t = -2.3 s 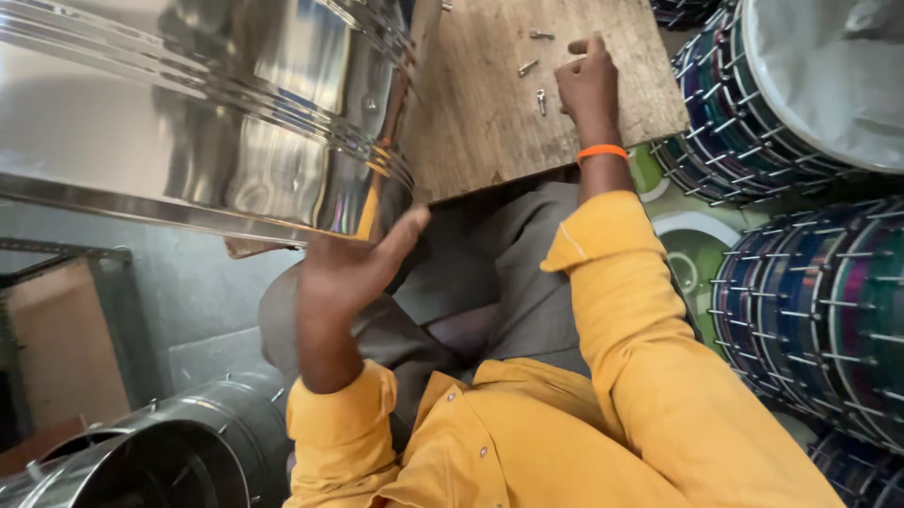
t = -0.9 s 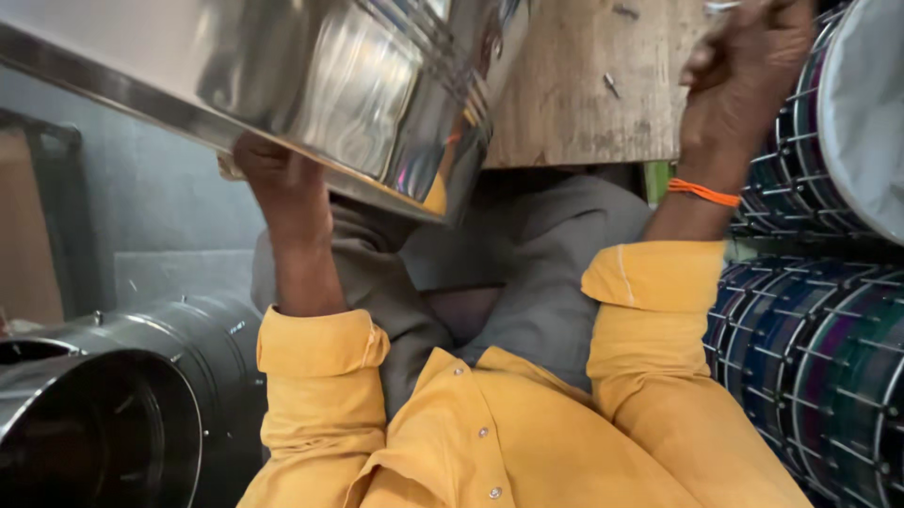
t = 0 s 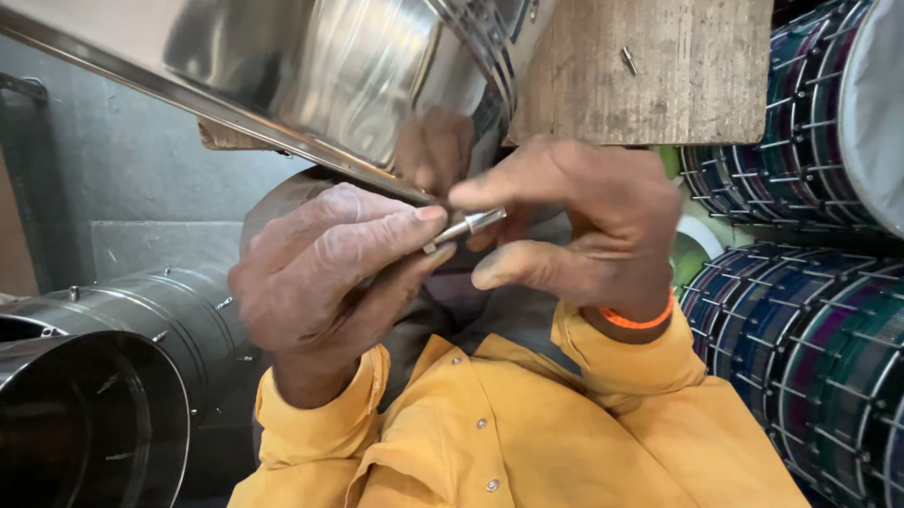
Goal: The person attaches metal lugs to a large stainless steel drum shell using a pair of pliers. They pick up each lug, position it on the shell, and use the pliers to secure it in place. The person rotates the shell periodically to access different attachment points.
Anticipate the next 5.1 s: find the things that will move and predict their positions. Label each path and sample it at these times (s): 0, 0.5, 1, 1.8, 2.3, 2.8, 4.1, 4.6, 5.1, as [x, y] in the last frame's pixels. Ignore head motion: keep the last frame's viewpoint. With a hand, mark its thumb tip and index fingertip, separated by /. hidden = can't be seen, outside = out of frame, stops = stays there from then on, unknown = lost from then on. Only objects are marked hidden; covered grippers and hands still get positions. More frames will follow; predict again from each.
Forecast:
large stainless steel drum shell: [311, 71] [311, 71] [311, 71] [241, 7] outside outside outside outside outside
small metal lug: [482, 220] [486, 226] [493, 218] [586, 45] [524, 56] [555, 53] [762, 20] [681, 71] [651, 90]
small hex-head bolt: [441, 240] [456, 234] [472, 229] hidden hidden hidden hidden hidden hidden
left hand: [454, 235]/[425, 206] [465, 239]/[443, 212] [483, 228]/[469, 211] [364, 146]/[347, 124] [485, 87]/[485, 33] [517, 74]/[519, 40] [39, 85]/[83, 67] outside [195, 98]/[195, 87]
right hand: [480, 271]/[487, 192] [481, 230]/[490, 200] [503, 228]/[526, 208] [594, 55]/[614, 31] [554, 77]/[562, 41] [560, 65]/[579, 33] [806, 25]/[787, 24] [620, 41]/[628, 23] [664, 15]/outside

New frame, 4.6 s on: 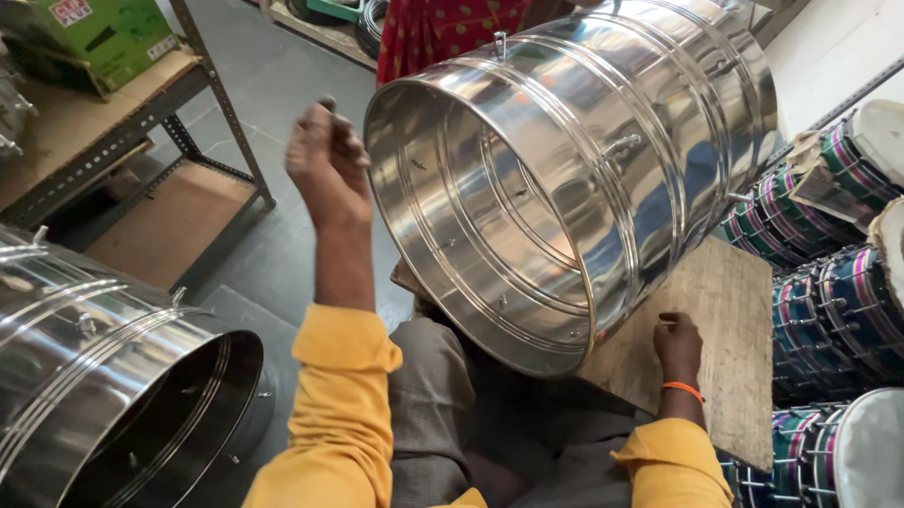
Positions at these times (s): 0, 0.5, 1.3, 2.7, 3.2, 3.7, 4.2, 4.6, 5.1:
large stainless steel drum shell: [572, 176] [558, 171] [503, 195] [575, 182] [575, 172] [578, 182] [573, 182] [576, 164] [575, 165]
small metal lug: [697, 329] [669, 340] stops
left hand: [315, 110]/[321, 107] [446, 224]/[446, 220] [455, 218]/[448, 214] [478, 237]/[487, 228] [474, 236]/[483, 227] [480, 235]/[486, 228] [492, 231]/[496, 227] stops
right hand: [657, 320]/[663, 313] [687, 318]/[714, 303] [656, 321]/[674, 314] [666, 369]/[682, 353] [665, 366]/[677, 350] [656, 371]/[671, 353] [654, 359]/[664, 341] [659, 361]/[673, 346] [664, 365]/[677, 349]

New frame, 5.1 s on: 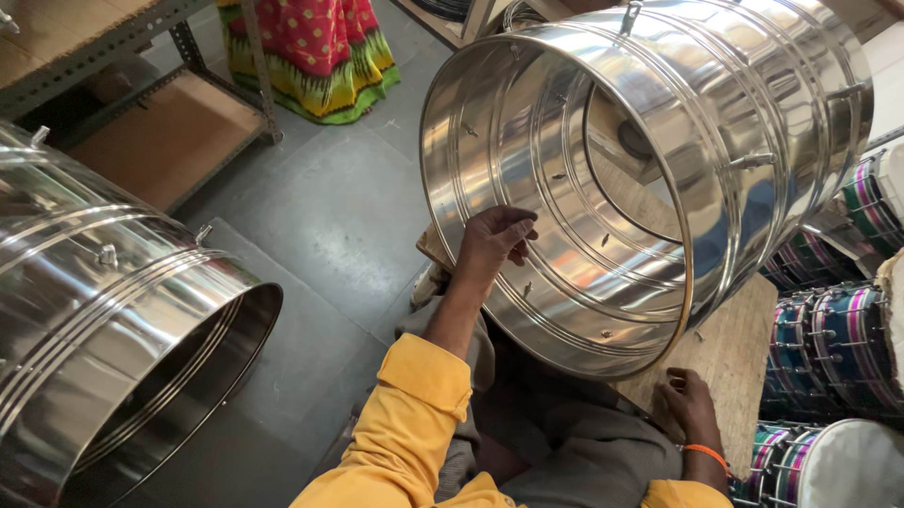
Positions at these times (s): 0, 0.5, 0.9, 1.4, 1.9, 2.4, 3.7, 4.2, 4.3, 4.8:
large stainless steel drum shell: [643, 169] [646, 176] [648, 175] [672, 212] [672, 212] [672, 212] [672, 212] [641, 224] [650, 228] [656, 225]
blue-handled scissor-like pliers: hidden hidden hidden hidden hidden [373, 86] outside [892, 428] [895, 420] outside
left hand: [527, 222]/[532, 217] [527, 221]/[531, 219] [490, 206]/[504, 221] [416, 183]/[433, 188] [320, 139]/[352, 156] [373, 94]/[389, 114] [665, 426]/[656, 416] [694, 353]/[675, 335] [706, 357]/[694, 334] [711, 358]/[713, 332]
right hand: [656, 378]/[670, 365] [655, 380]/[667, 366] [654, 382]/[666, 368] [653, 390]/[661, 375] [653, 385]/[659, 373] [656, 389]/[663, 373] outside [823, 431]/[837, 425] [824, 420]/[836, 414] [833, 396]/[840, 390]

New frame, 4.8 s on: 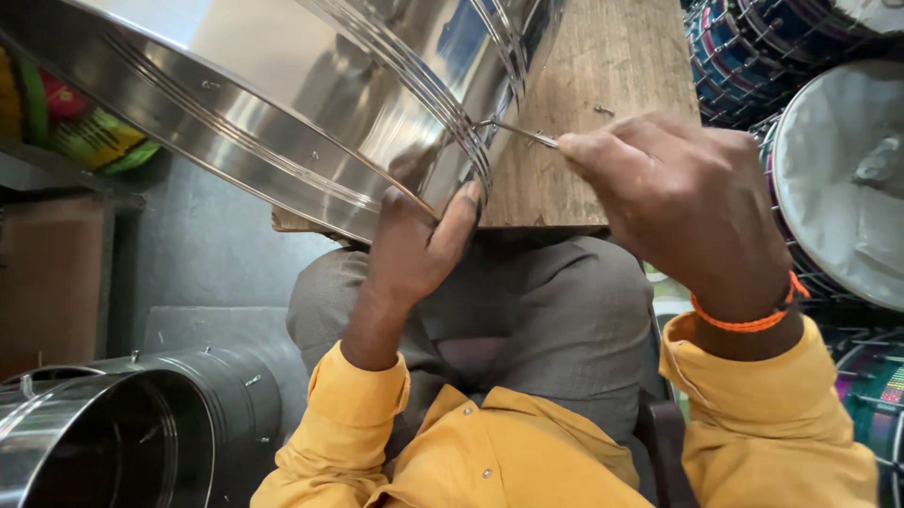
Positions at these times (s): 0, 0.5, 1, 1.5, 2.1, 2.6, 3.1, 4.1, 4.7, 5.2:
large stainless steel drum shell: [304, 92] [301, 91] [289, 96] [291, 105] [295, 123] [304, 126] [374, 160] [344, 104] [331, 115] [327, 114]
blue-handled scissor-like pliers: [551, 143] [551, 143] [525, 131] [551, 134] [503, 134] [561, 136] [539, 136] [486, 137] [533, 134] [488, 148]
left hand: [473, 190]/[466, 156] [479, 192]/[449, 219] [476, 187]/[469, 157] [478, 191]/[470, 165] [468, 187]/[457, 158] [483, 193]/[469, 201] [504, 190]/[504, 171] [476, 196]/[461, 213] [473, 206]/[455, 217] [471, 205]/[457, 209]
right hand: [579, 155]/[574, 147] [577, 151]/[585, 133] [574, 154]/[535, 120] [555, 146]/[560, 154] [553, 142]/[523, 106] [562, 128]/[554, 140] [443, 218]/[415, 175] [519, 160]/[501, 121] [560, 148]/[545, 127] [520, 160]/[518, 152]

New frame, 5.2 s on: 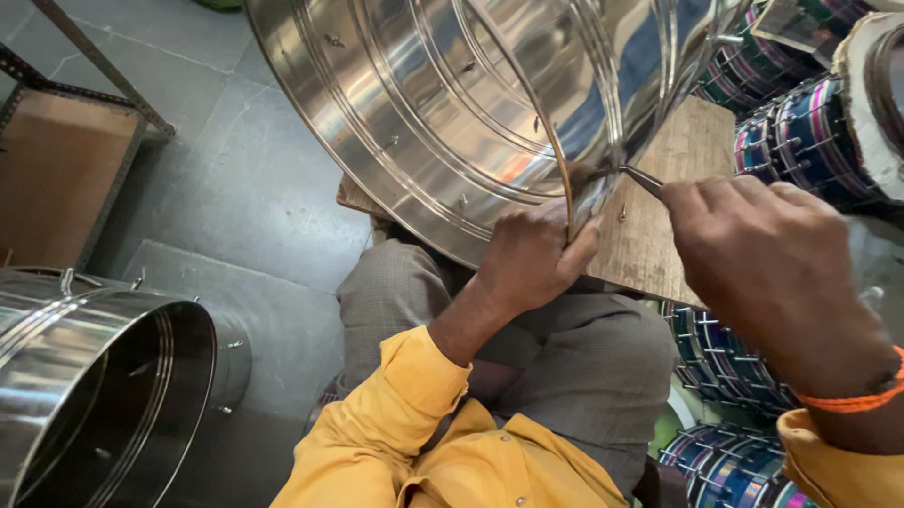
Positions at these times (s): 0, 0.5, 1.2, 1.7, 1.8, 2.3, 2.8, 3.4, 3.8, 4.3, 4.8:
large stainless steel drum shell: [494, 106] [504, 97] [495, 96] [491, 95] [493, 96] [446, 80] [420, 91] [408, 98] [404, 88] [422, 75] [428, 68]
small metal lug: [623, 213] [623, 213] [623, 213] [623, 213] [623, 213] [623, 213] [623, 213] [632, 209] [627, 209] [653, 172] [634, 186]
blue-handled scissor-like pliers: [653, 185] [664, 186] [716, 190] [703, 224] [699, 225] [729, 241] [660, 230] [659, 244] stops
left hand: [596, 231]/[571, 230] [603, 232]/[573, 233] [604, 224]/[599, 181] [604, 236]/[601, 217] [600, 237]/[599, 226] [437, 162]/[463, 151] [444, 162]/[468, 158] [415, 166]/[446, 158] [417, 169]/[448, 158] [448, 164]/[471, 158] [457, 161]/[484, 155]
right hand: [685, 205]/[685, 197] [711, 215]/[704, 190] [731, 228]/[720, 184] [685, 222]/[656, 214] [672, 251]/[664, 208] [718, 258]/[720, 230] [666, 238]/[670, 221] [641, 214]/[644, 211] [634, 216]/[640, 210] [660, 191]/[671, 185] [647, 196]/[661, 189]

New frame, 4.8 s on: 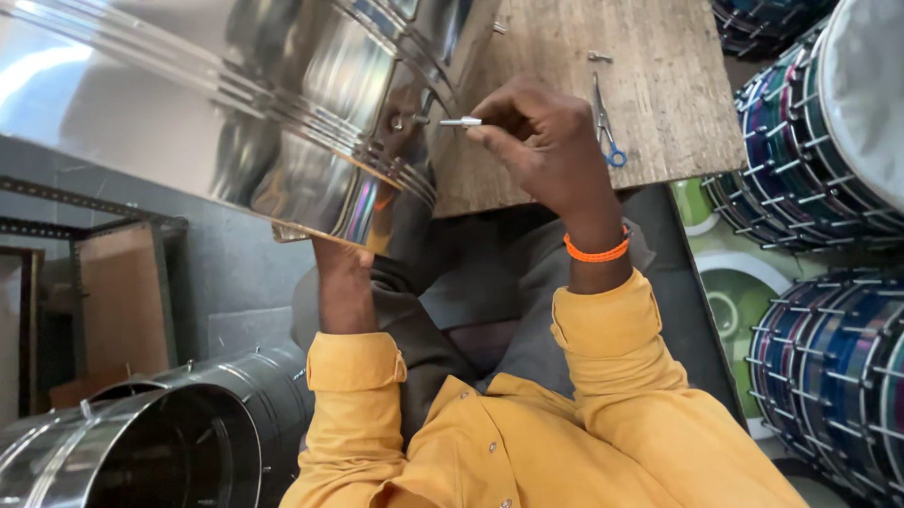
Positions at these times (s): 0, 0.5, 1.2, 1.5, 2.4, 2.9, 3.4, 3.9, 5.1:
large stainless steel drum shell: [233, 106] [220, 113] [249, 95] [244, 82] [263, 78] [232, 86] [252, 111] [245, 111] [276, 77]
small metal lug: [462, 123] [412, 122] [385, 147] [387, 139] [399, 138] [392, 135] [387, 133] [384, 132] [379, 137]
left hand: [319, 173]/[349, 149] [332, 140]/[380, 110] [410, 143]/[416, 125] [401, 148]/[406, 121] [409, 135]/[420, 114] [387, 170]/[377, 124] [398, 147]/[394, 116] [390, 159]/[385, 121] [395, 153]/[391, 113]
right hand: [475, 128]/[483, 115] [434, 128]/[436, 109] [419, 143]/[408, 123] [427, 135]/[416, 115] [419, 139]/[416, 120] [420, 135]/[414, 115] stops

